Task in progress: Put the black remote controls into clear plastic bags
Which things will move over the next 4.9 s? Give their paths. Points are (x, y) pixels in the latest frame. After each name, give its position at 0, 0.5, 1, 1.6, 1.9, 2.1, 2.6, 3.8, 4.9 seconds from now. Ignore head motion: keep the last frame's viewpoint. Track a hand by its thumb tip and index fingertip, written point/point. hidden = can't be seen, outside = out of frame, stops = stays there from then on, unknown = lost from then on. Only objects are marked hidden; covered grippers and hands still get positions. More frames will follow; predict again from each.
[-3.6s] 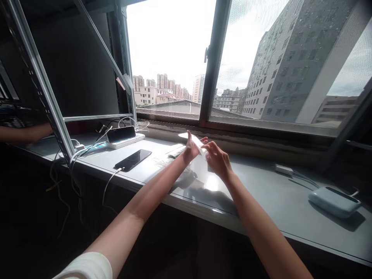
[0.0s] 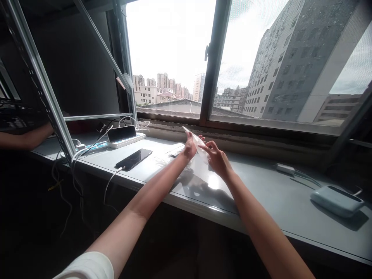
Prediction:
clear plastic bag: (198, 147) (197, 149) (198, 150) (187, 143) (188, 142) stops
black remote control: (211, 165) (211, 165) (211, 165) (211, 165) (210, 157) (212, 158) (218, 156) (223, 144) (220, 145)
right hand: (213, 156)/(198, 147) (212, 156)/(199, 147) (212, 154)/(201, 145) (208, 156)/(206, 148) (214, 163)/(215, 160) (216, 163)/(218, 160) (220, 154)/(215, 154) (219, 145)/(225, 136) (219, 139)/(219, 147)

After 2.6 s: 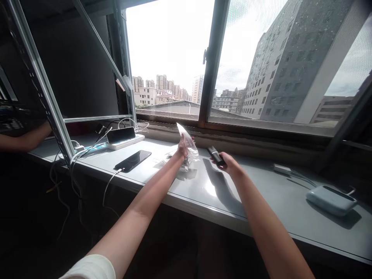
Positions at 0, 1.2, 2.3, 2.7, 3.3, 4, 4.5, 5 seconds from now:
clear plastic bag: (188, 143) (189, 145) (190, 145) (184, 145) (176, 146) (174, 146) (174, 146) (180, 145)
black remote control: (217, 157) (221, 146) (219, 146) (209, 147) (198, 155) (197, 160) stops
left hand: (181, 131)/(194, 135) (183, 132)/(195, 136) (183, 133)/(195, 137) (175, 134)/(184, 132) (164, 137)/(173, 132) (161, 139)/(169, 134) (162, 140)/(170, 134) (171, 137)/(182, 135)
right hand: (219, 155)/(214, 156) (218, 147)/(223, 137) (217, 141)/(218, 148) (206, 151)/(207, 146) (200, 162)/(196, 151) (203, 169)/(195, 157) (203, 168)/(197, 156) (201, 167)/(197, 155)

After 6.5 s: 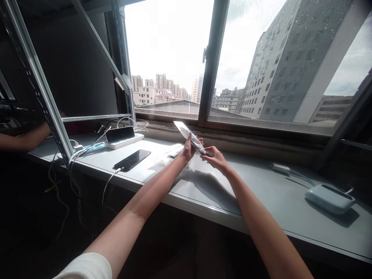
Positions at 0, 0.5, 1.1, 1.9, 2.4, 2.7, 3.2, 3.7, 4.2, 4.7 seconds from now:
clear plastic bag: (189, 137) (189, 142) (186, 143) (198, 142) (189, 148) (193, 148) (197, 148) (192, 150) (193, 151) (201, 154)
black remote control: (199, 148) (198, 152) (193, 150) (198, 146) (191, 150) (194, 149) (198, 149) (192, 150) (193, 151) (201, 152)
left hand: (190, 133)/(198, 136) (186, 135)/(196, 137) (182, 136)/(192, 136) (197, 138)/(209, 142) (180, 135)/(194, 135) (184, 134)/(197, 135) (189, 135)/(201, 137) (174, 135)/(185, 131) (179, 135)/(186, 133) (198, 143)/(200, 144)
right hand: (200, 156)/(204, 151) (199, 153)/(198, 146) (198, 161)/(195, 144) (200, 154)/(200, 143) (196, 159)/(193, 150) (197, 159)/(198, 144) (198, 156)/(198, 147) (197, 160)/(195, 150) (198, 159)/(195, 148) (209, 155)/(204, 150)

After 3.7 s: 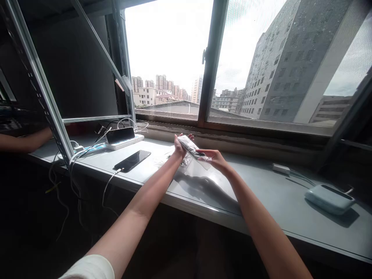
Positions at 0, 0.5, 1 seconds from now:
clear plastic bag: (192, 150) (194, 151) (201, 154)
black remote control: (192, 150) (194, 151) (201, 153)
left hand: (175, 135)/(185, 132) (179, 135)/(186, 133) (198, 143)/(200, 145)
right hand: (197, 160)/(195, 151) (198, 160)/(195, 148) (209, 155)/(204, 150)

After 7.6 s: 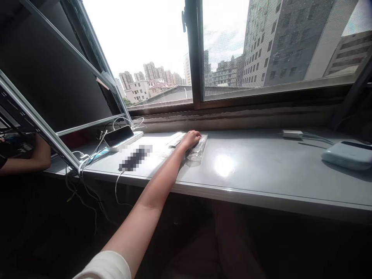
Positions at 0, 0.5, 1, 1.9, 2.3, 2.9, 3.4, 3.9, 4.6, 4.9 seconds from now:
clear plastic bag: (198, 150) (198, 150) (198, 150) (198, 150) (198, 150) (196, 150) (216, 139) (208, 130) (209, 132) (212, 131)
black remote control: (197, 149) (197, 149) (197, 149) (197, 149) (197, 149) (197, 148) (217, 139) (209, 131) (210, 132) (212, 131)
left hand: (199, 137)/(201, 138) (199, 137)/(201, 138) (198, 136)/(199, 138) (191, 135)/(190, 131) (192, 138)/(190, 137) (196, 137)/(195, 141) (214, 133)/(215, 136) (205, 130)/(207, 131) (205, 130)/(208, 129) (210, 130)/(212, 131)

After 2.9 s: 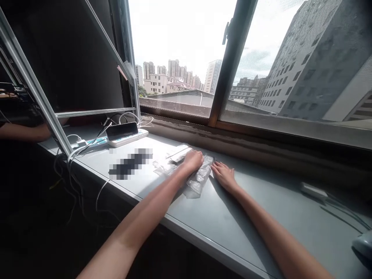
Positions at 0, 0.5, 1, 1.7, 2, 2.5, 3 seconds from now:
clear plastic bag: (199, 177) (226, 173) (219, 159) (220, 161) (224, 164) (227, 163) (225, 166)
black remote control: (201, 174) (226, 172) (219, 159) (220, 160) (224, 163) (227, 163) (225, 166)
left hand: (202, 158)/(199, 162) (224, 161)/(224, 166) (214, 153)/(216, 155) (214, 153)/(217, 154) (220, 156)/(222, 158) (224, 158)/(229, 158) (217, 157)/(223, 156)
right hand: (211, 167)/(207, 167) (224, 159)/(222, 153) (240, 158)/(236, 154) (232, 164)/(230, 164) (233, 163)/(232, 166) (241, 165)/(232, 164) (233, 167)/(225, 166)

